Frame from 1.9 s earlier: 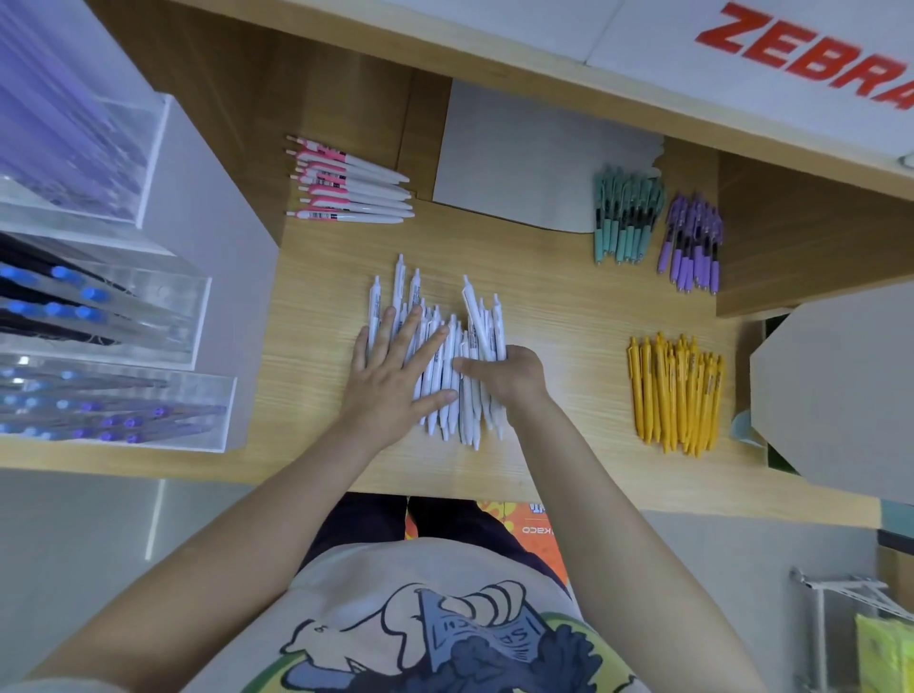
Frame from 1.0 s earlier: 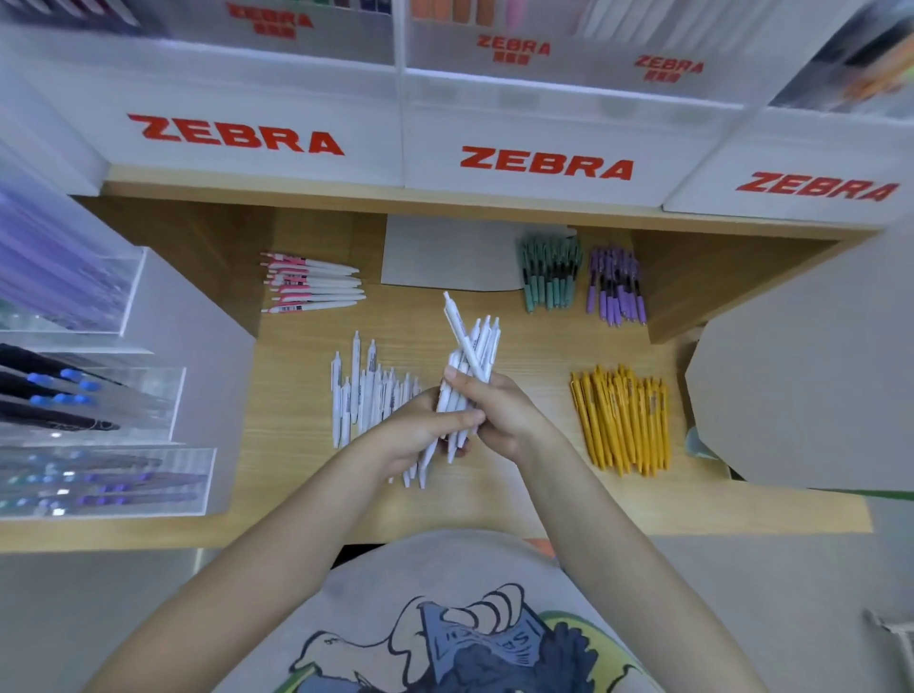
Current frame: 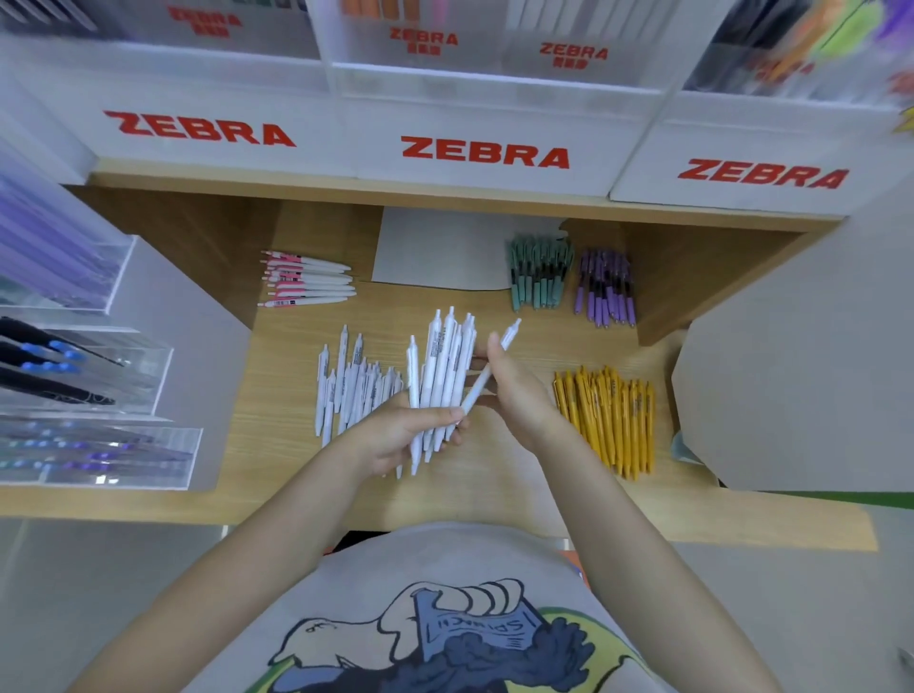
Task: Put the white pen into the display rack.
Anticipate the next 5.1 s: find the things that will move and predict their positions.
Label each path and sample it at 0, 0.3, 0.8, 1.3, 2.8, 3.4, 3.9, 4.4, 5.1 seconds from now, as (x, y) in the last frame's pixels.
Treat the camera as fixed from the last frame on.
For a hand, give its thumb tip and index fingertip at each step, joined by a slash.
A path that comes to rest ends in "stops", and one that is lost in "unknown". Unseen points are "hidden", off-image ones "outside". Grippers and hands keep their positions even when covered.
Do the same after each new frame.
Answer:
bunch of white pens: (443, 383) (463, 384) (458, 439) (80, 592) outside outside outside outside outside
left hand: (464, 414)/(467, 405) (492, 409)/(494, 398) (482, 473)/(490, 452) (132, 620)/(149, 579) outside outside outside outside outside
right hand: (480, 329)/(446, 346) (485, 341)/(451, 356) (460, 354)/(458, 346) (15, 510)/(38, 490) outside outside outside outside outside

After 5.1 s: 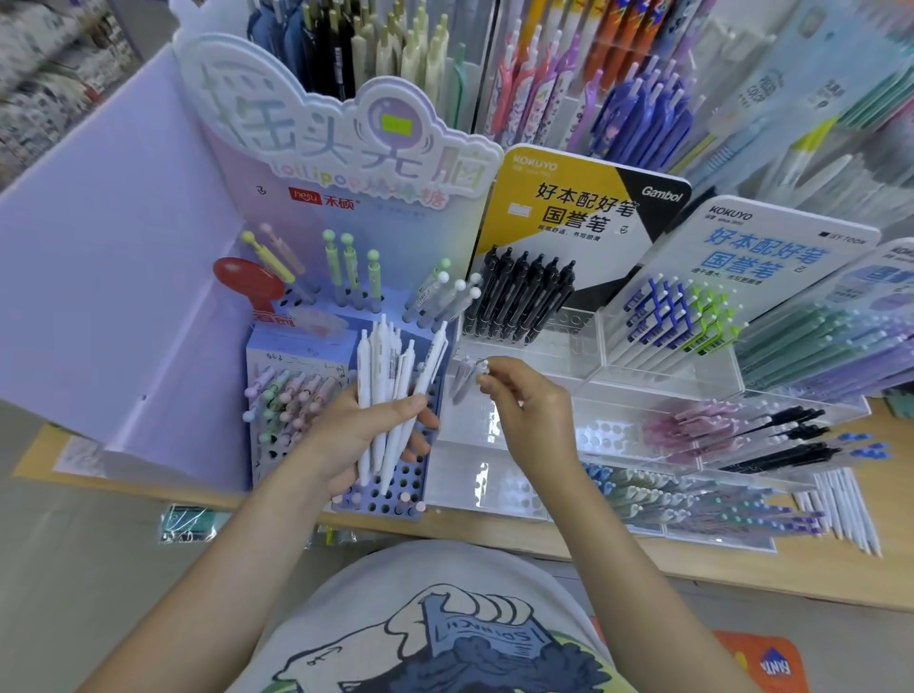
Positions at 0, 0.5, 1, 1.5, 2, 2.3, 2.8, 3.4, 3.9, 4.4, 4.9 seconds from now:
bunch of white pens: (388, 403) (390, 408) (393, 418) (396, 420) (391, 418) (392, 419) (394, 422) (419, 418) (433, 402) (418, 399) (418, 401)
white pen: hidden (431, 390) (512, 379) (473, 395) (476, 396) (466, 407) (465, 399) hidden hidden hidden hidden
white pen: hidden hidden hidden hidden hidden hidden hidden (454, 401) (510, 382) (528, 360) (492, 364)
left hand: (422, 400)/(428, 399) (425, 406)/(435, 406) (436, 409)/(446, 412) (427, 424)/(436, 416) (423, 415)/(432, 411) (422, 415)/(432, 409) (423, 420)/(434, 413) (455, 420)/(457, 417) (471, 417)/(467, 409) (450, 397)/(447, 407) (449, 396)/(447, 406)
right hand: (485, 379)/(485, 366) (478, 389)/(478, 384) (537, 367)/(526, 367) (487, 393)/(479, 392) (492, 394)/(487, 393) (480, 406)/(476, 404) (478, 402)/(475, 403) (485, 388)/(477, 390) (539, 353)/(521, 351) (544, 348)/(540, 331) (507, 357)/(503, 338)

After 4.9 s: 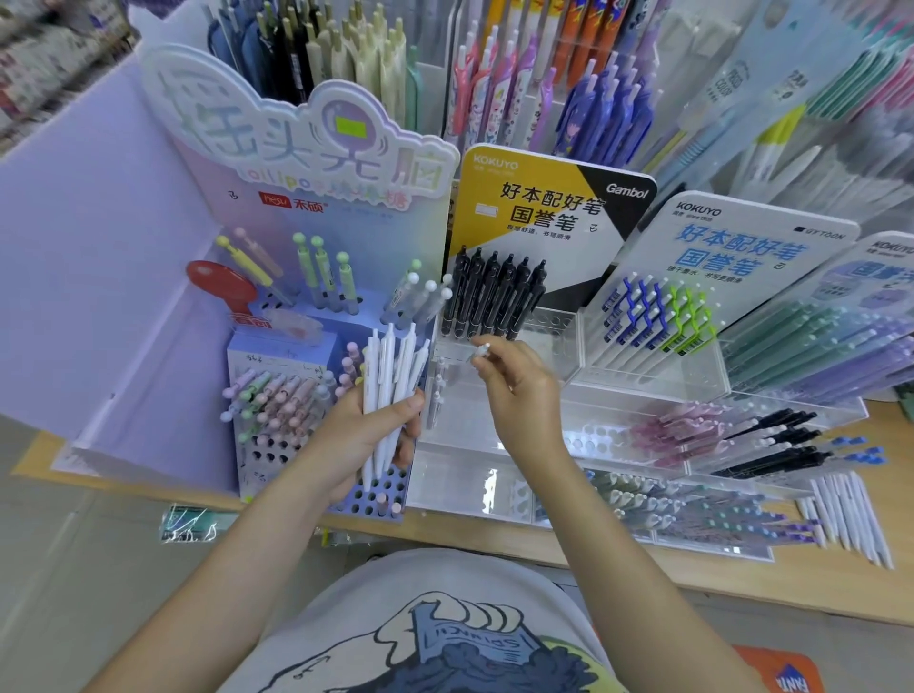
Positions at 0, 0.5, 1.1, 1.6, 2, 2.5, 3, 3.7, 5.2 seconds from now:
bunch of white pens: (388, 402) (392, 404) (411, 412) (397, 395) (382, 401) (381, 399) (385, 398) (392, 392) (395, 390)
white pen: (466, 364) (445, 384) hidden hidden hidden hidden hidden hidden hidden
white pen: hidden hidden (449, 394) (474, 380) (472, 379) (453, 383) (450, 389) hidden hidden
white pen: hidden hidden hidden hidden (410, 375) (414, 375) (417, 377) (474, 390) hidden
left hand: (419, 396)/(418, 407) (422, 403)/(428, 401) (445, 411)/(447, 399) (432, 400)/(431, 399) (407, 391)/(413, 399) (409, 393)/(411, 402) (416, 392)/(413, 408) (421, 390)/(431, 400) (421, 381)/(436, 380)
right hand: (481, 358)/(478, 339) (456, 371)/(456, 357) (452, 372)/(457, 384) (498, 364)/(492, 360) (497, 371)/(497, 353) (470, 378)/(467, 364) (455, 390)/(459, 379) (514, 363)/(498, 350) (563, 341)/(555, 334)

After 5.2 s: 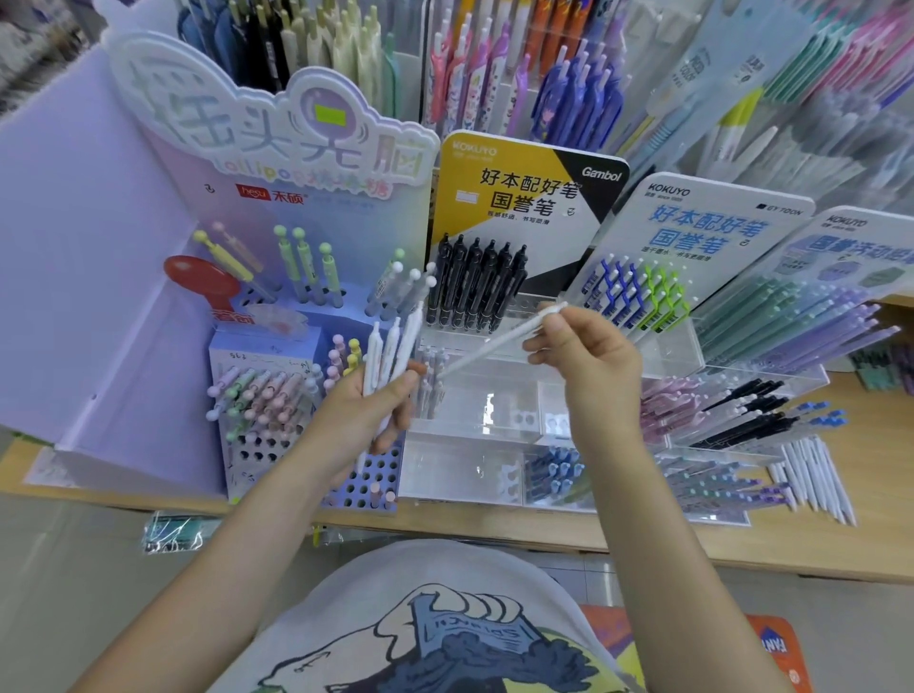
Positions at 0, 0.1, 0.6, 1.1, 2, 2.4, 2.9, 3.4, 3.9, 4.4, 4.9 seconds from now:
bunch of white pens: (384, 379) (384, 376) (387, 369) (400, 372) (395, 377) (407, 381) hidden hidden hidden hidden hidden
white pen: (500, 340) (505, 334) (451, 367) hidden hidden hidden hidden hidden hidden hidden hidden
white pen: hidden hidden (412, 343) (445, 358) (451, 382) hidden hidden hidden hidden hidden hidden
white pen: hidden hidden hidden hidden (411, 366) (437, 374) (486, 371) (452, 385) hidden hidden hidden
white pen: hidden hidden hidden hidden hidden hidden (407, 362) (404, 365) (464, 344) (506, 338) (482, 354)
left hand: (410, 369)/(424, 367) (405, 364)/(422, 365) (407, 363)/(424, 365) (438, 384)/(434, 386) (407, 380)/(417, 384) (433, 389)/(432, 391) (409, 362)/(426, 370) (402, 369)/(412, 374) (454, 353)/(460, 361) (464, 405)/(445, 333) (462, 397)/(443, 332)
right hand: (547, 322)/(539, 315) (545, 320)/(541, 310) (467, 356)/(466, 348) (462, 338)/(460, 337) (461, 377)/(459, 370) (456, 364)/(453, 360) (508, 357)/(506, 346) (460, 380)/(460, 370) (474, 349)/(470, 341) (525, 333)/(524, 321) (500, 346)/(498, 338)

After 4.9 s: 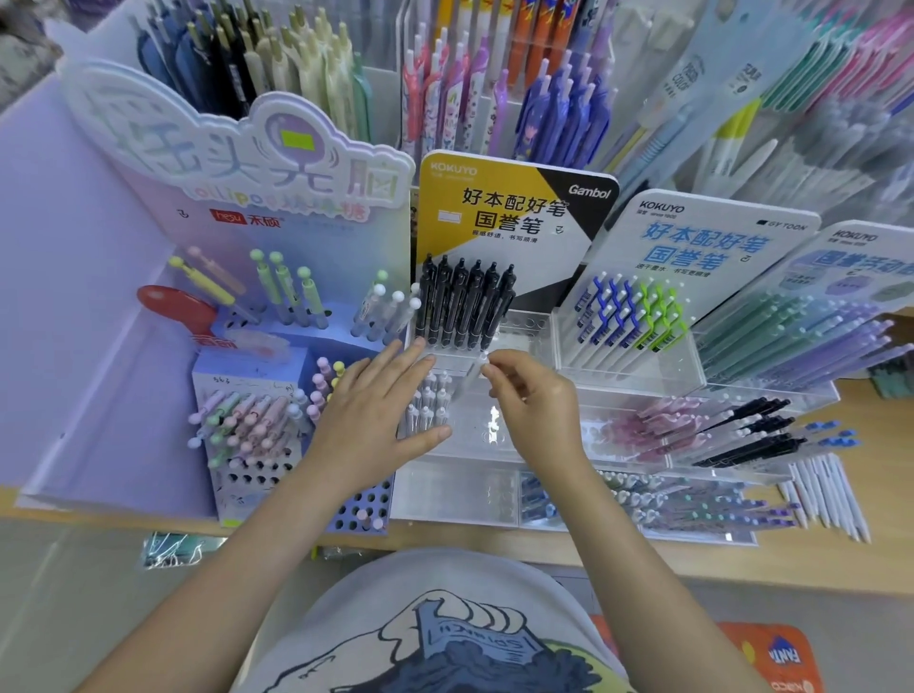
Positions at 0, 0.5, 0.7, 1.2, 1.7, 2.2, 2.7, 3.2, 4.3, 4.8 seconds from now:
bunch of white pens: (825, 494) (825, 494) (825, 494) (825, 494) (825, 494) (806, 474) (816, 476) (838, 478) (864, 475) (874, 484)
white pen: (470, 376) (454, 392) hidden hidden hidden hidden hidden hidden hidden hidden
left hand: (449, 423)/(430, 353) (442, 420)/(429, 355) (453, 408)/(432, 350) (827, 499)/(798, 460) (817, 478)/(780, 465) (808, 469)/(797, 467) (807, 478)/(785, 471) (817, 482)/(814, 480) (857, 456)/(844, 460) (862, 475)/(861, 468)
right hand: (489, 368)/(487, 358) (466, 386)/(467, 376) (480, 396)/(478, 378) (894, 500)/(880, 468) (837, 486)/(842, 490) (820, 472)/(818, 473) (835, 475)/(836, 473) (856, 465)/(844, 468) (871, 469)/(853, 461) (872, 476)/(851, 466)

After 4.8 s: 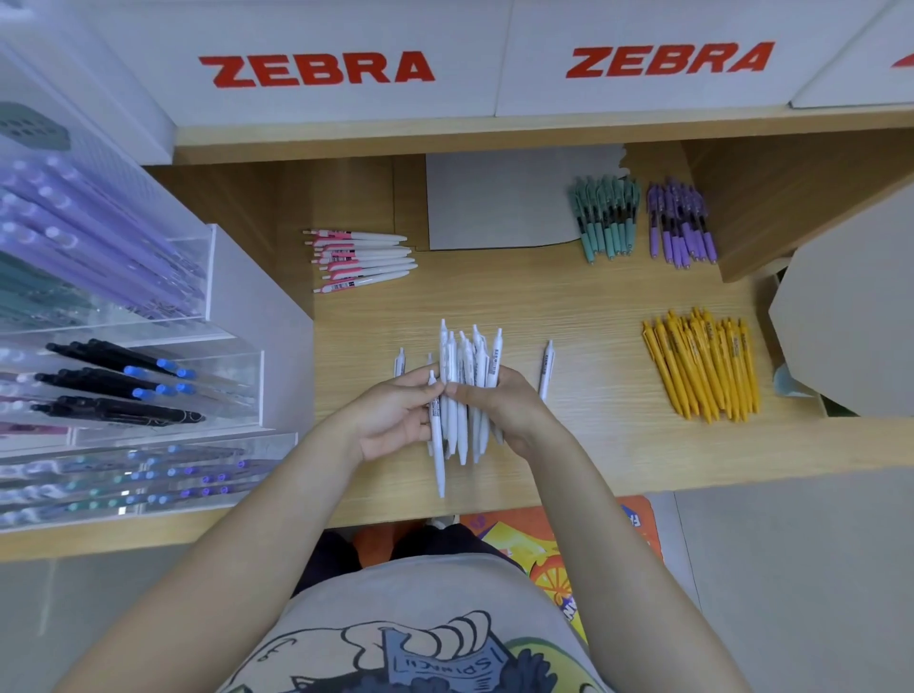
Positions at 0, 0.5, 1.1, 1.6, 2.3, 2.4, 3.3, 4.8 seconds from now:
bunch of white pens: (464, 394) (466, 391) (445, 405) (425, 408) (423, 409) (420, 417) outside outside
left hand: (445, 387)/(466, 375) (435, 372)/(449, 368) (443, 383)/(452, 378) (435, 388)/(435, 371) (448, 415)/(450, 392) (448, 433)/(449, 396) outside outside
right hand: (446, 388)/(443, 375) (447, 387)/(445, 375) (434, 403)/(431, 386) (435, 379)/(445, 408) (438, 394)/(447, 403) (439, 398)/(446, 416) outside outside

